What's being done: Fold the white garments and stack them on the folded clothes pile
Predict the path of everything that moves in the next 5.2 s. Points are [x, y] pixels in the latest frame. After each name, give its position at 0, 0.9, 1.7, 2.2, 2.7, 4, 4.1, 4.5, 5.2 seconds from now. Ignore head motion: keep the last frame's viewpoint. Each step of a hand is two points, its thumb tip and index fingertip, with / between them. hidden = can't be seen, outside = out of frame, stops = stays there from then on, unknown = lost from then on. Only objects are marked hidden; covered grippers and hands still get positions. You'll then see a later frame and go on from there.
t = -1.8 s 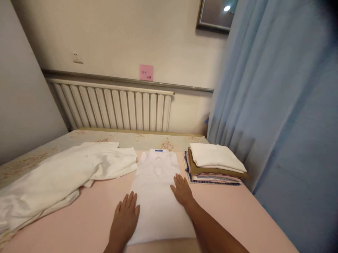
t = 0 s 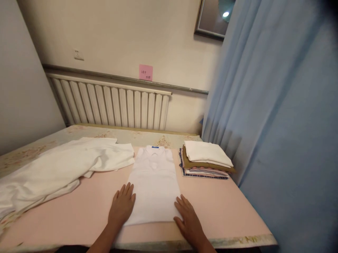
white collared shirt with blue label: [154, 181] [153, 181] [156, 190] stops
left hand: [133, 195]/[133, 185] [121, 223]/[130, 212] [115, 246]/[133, 228] [140, 219]/[145, 205] [145, 190]/[142, 182] [141, 190]/[138, 181] [141, 190]/[138, 182] unknown
right hand: [178, 216]/[175, 203] [183, 218]/[175, 212] [193, 233]/[184, 227] [172, 212]/[164, 204] [160, 206]/[156, 196] stops

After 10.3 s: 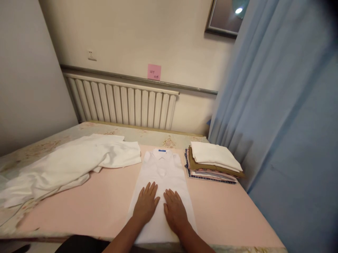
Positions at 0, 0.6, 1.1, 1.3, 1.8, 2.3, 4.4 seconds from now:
white collared shirt with blue label: [161, 190] [161, 190] [161, 190] [161, 190] [162, 188] [162, 189] [168, 192]
left hand: [157, 197]/[157, 185] [150, 193]/[150, 182] stops
right hand: [167, 203]/[163, 194] [165, 203]/[163, 191] [162, 168]/[161, 172] [156, 154]/[155, 157] [146, 153]/[148, 153] [146, 151]/[148, 153] [177, 153]/[179, 152]

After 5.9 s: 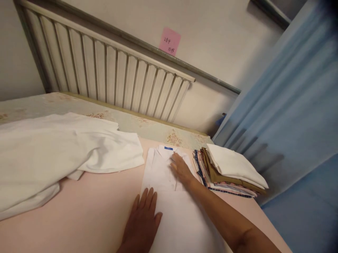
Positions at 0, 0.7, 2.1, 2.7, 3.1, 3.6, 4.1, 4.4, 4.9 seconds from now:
right hand: [172, 164]/[172, 156] [155, 166]/[156, 156] [168, 172]/[167, 163] [195, 217]/[192, 200] [196, 212]/[193, 197] stops

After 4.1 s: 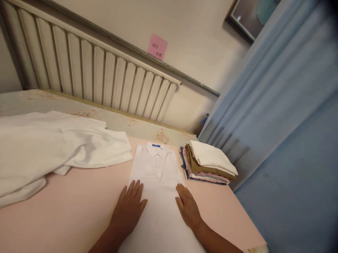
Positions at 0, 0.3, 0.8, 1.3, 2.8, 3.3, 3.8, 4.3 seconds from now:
left hand: [144, 199]/[143, 186] [144, 199]/[143, 186] [144, 199]/[143, 186] [144, 199]/[143, 186] [162, 215]/[162, 200] [157, 225]/[157, 205] [145, 216]/[142, 198] [145, 216]/[142, 197]
right hand: [178, 198]/[176, 186] [178, 198]/[176, 186] [178, 198]/[176, 187] [178, 198]/[176, 187] [180, 198]/[177, 189] [180, 198]/[178, 189] [176, 203]/[174, 192] [165, 242]/[165, 219]

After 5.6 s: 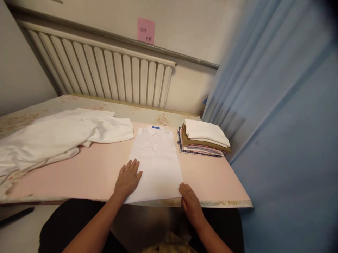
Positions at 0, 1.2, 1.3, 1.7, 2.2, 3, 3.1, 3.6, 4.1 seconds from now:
right hand: [185, 196]/[177, 188] [189, 194]/[185, 190] [189, 194]/[185, 191] [189, 195]/[185, 191] [187, 193]/[180, 182] [187, 192]/[178, 179] [187, 192]/[178, 179] [185, 186]/[178, 180] [184, 185]/[178, 180]

